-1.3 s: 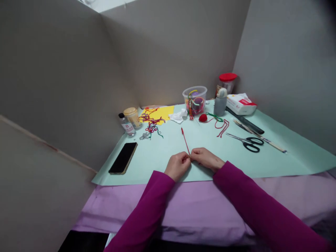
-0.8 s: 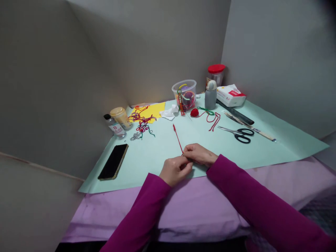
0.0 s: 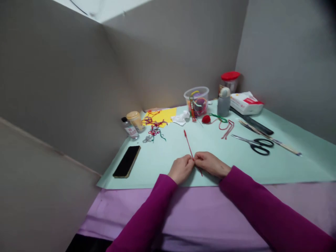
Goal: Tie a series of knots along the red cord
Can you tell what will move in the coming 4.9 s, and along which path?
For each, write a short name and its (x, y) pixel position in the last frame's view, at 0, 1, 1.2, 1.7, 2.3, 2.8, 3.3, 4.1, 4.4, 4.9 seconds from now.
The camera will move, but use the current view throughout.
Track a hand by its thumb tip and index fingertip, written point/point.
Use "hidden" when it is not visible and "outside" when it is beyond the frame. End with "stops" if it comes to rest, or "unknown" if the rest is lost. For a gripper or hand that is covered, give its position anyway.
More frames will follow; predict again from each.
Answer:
left hand: (191, 160)/(191, 166) (191, 165)/(190, 168) (191, 164)/(190, 168) (189, 164)/(191, 167) (190, 163)/(191, 168) (190, 160)/(190, 166) (198, 168)/(196, 174) (189, 162)/(190, 166) stops
right hand: (196, 162)/(197, 165) (189, 171)/(193, 178) (192, 160)/(192, 162) (192, 163)/(196, 166) (193, 161)/(198, 163) (193, 160)/(198, 162) (195, 163)/(196, 165) (195, 163)/(196, 165) (196, 164)/(196, 166) (198, 164)/(199, 168)

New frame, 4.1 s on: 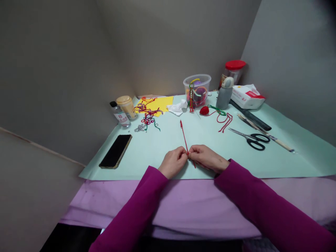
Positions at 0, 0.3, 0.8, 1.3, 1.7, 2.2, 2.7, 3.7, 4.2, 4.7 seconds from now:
left hand: (184, 155)/(185, 160) (186, 154)/(184, 160) (185, 155)/(184, 160) (186, 156)/(186, 160) (186, 157)/(185, 161) (185, 157)/(186, 161) (186, 157)/(186, 161) (193, 163)/(190, 169) (187, 152)/(189, 158) (186, 156)/(187, 161)
right hand: (191, 157)/(192, 158) (191, 157)/(191, 159) (193, 158)/(195, 162) (190, 163)/(194, 169) (191, 155)/(190, 154) (191, 157)/(192, 159) stops

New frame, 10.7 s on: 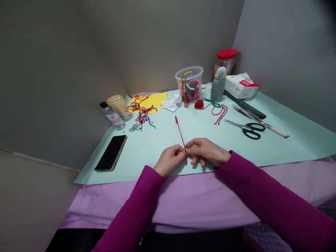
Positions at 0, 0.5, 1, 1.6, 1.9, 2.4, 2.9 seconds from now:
left hand: (184, 153)/(185, 157) (184, 153)/(184, 158) (184, 154)/(184, 159) (183, 152)/(183, 157) (190, 158)/(190, 163) (182, 145)/(184, 148) (185, 152)/(184, 158)
right hand: (187, 153)/(186, 149) (190, 154)/(190, 154) stops

